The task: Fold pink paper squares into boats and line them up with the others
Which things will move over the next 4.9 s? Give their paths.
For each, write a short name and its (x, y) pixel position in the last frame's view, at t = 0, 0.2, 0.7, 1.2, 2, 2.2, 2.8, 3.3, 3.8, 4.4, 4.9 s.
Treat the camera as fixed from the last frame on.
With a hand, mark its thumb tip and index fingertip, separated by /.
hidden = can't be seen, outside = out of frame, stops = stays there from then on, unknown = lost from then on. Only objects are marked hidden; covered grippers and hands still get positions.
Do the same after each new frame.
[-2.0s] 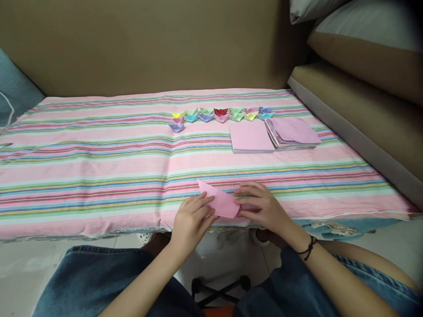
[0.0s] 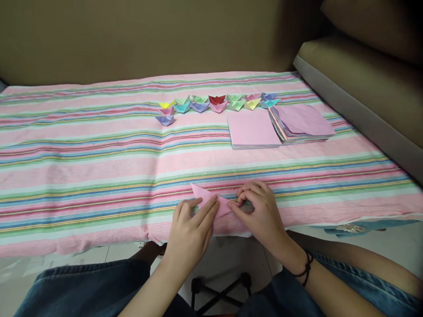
left hand: (209, 220)/(223, 202) (208, 220)/(223, 203) (209, 219)/(223, 202) (209, 220)/(224, 202) (211, 216)/(224, 205) (210, 216)/(225, 203) (208, 219)/(226, 205) (214, 212)/(222, 209) (210, 219)/(224, 205) (207, 217)/(222, 205) (207, 221)/(223, 203)
right hand: (233, 200)/(241, 207) (232, 202)/(241, 206) (238, 200)/(243, 199) (235, 199)/(242, 192) (234, 202)/(232, 203) (218, 212)/(221, 206) (218, 212)/(222, 204) (211, 213)/(221, 207) (209, 217)/(222, 207) (229, 206)/(232, 202) (246, 197)/(241, 194)

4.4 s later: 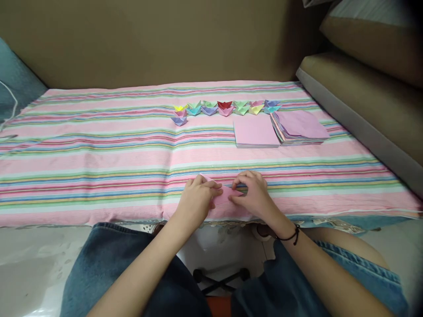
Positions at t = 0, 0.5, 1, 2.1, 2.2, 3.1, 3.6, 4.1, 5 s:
folded pink paper: (221, 195) (222, 192) (219, 191) (220, 213) (217, 211) (225, 202) (227, 183) (226, 191) (221, 180)
left hand: (212, 202)/(225, 193) (212, 205)/(226, 191) (217, 199)/(220, 192) (221, 195)/(221, 201) (218, 193)/(217, 199) (216, 187)/(212, 192) (215, 181)/(214, 187) (218, 186)/(213, 191) (225, 190)/(216, 176)
right hand: (231, 194)/(234, 191) (246, 186)/(242, 183) (227, 191)/(223, 196) (225, 193)/(223, 198) (227, 191)/(226, 196) (236, 180)/(242, 162) (224, 187)/(229, 170) (224, 189)/(223, 187) (226, 182)/(225, 178)

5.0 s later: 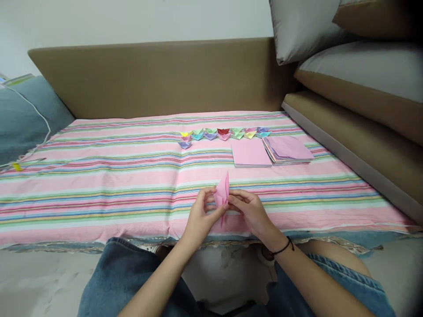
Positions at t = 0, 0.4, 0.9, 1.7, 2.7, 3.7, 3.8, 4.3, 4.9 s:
folded pink paper: (223, 195) (226, 199) (243, 208) (245, 213) (239, 218) (221, 201) (221, 199) (224, 201) (223, 211)
left hand: (227, 204)/(219, 192) (222, 201)/(218, 186) (228, 215)/(228, 195) (223, 208)/(224, 207) (227, 207)/(226, 189) (206, 190)/(204, 189) (207, 191)/(205, 190) (213, 200)/(218, 199) (223, 219)/(227, 200)
right hand: (228, 197)/(227, 194) (231, 194)/(229, 187) (234, 199)/(230, 197) (231, 204)/(232, 207) (233, 206)/(242, 215) (235, 216)/(224, 193) (236, 209)/(225, 195) (237, 203)/(229, 197) (231, 207)/(225, 201)

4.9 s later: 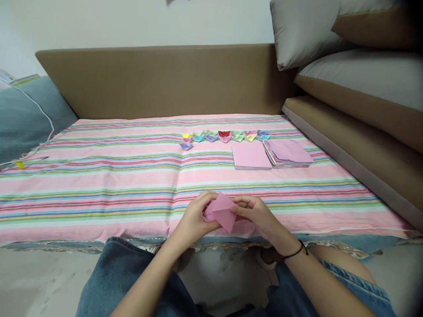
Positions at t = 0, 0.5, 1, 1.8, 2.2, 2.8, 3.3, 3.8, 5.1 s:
folded pink paper: (223, 212) (230, 202) (227, 199) (225, 201) (224, 203) (223, 204) (225, 204) (227, 207) (227, 211)
left hand: (223, 220)/(228, 201) (206, 192)/(210, 196) (217, 199)/(214, 200) (215, 197)/(215, 200) (214, 198)/(212, 199) (213, 197)/(209, 198) (215, 198)/(208, 193) (225, 208)/(215, 196) (222, 199)/(212, 187)
right hand: (231, 209)/(226, 202) (236, 201)/(237, 195) (233, 201)/(236, 196) (228, 205)/(231, 200) (228, 206)/(230, 200) (227, 207)/(229, 201) (228, 206)/(229, 200) (231, 208)/(237, 197) (228, 212)/(232, 193)

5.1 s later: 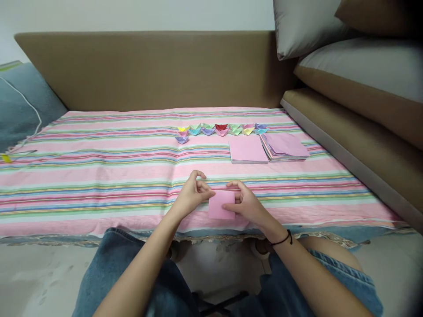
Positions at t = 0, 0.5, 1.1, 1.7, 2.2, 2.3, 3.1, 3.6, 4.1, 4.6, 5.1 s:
folded pink paper: (222, 204) (224, 193) stops
left hand: (217, 193)/(207, 181) (219, 182)/(216, 172) (227, 213)/(232, 204) (224, 215)/(223, 202) (221, 213)/(222, 200) (228, 219)/(228, 204) (232, 230)/(233, 206) (231, 228)/(233, 206) (219, 213)/(213, 197) (229, 222)/(231, 203) (219, 198)/(223, 188)
right hand: (223, 205)/(227, 187) (232, 193)/(225, 188) (232, 197)/(224, 196) (231, 198)/(225, 196) (231, 198)/(225, 197) (231, 199)/(225, 197) (237, 187)/(235, 179) (234, 196)/(229, 196) (233, 198)/(229, 198) (233, 191)/(231, 187) (229, 193)/(231, 183)

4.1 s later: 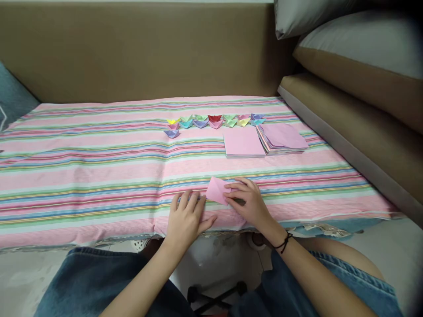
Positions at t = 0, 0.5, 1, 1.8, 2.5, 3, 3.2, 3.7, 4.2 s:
folded pink paper: (218, 191) (219, 191) (220, 190) (222, 197) (220, 213) (220, 214) (218, 211) (217, 215) (231, 193)
left hand: (213, 214)/(207, 196) (224, 223)/(226, 202) (213, 198)/(217, 187) (223, 204)/(221, 202) (217, 196)/(214, 202) (216, 195)/(215, 202) (204, 189)/(206, 196) (212, 194)/(213, 202) (207, 193)/(206, 202)
right hand: (227, 197)/(223, 197) (228, 189)/(226, 185) (224, 191)/(225, 180) (228, 189)/(234, 176) (220, 195)/(229, 179) (217, 198)/(225, 181) (218, 199)/(225, 181) (213, 203)/(216, 211) (232, 183)/(234, 189)

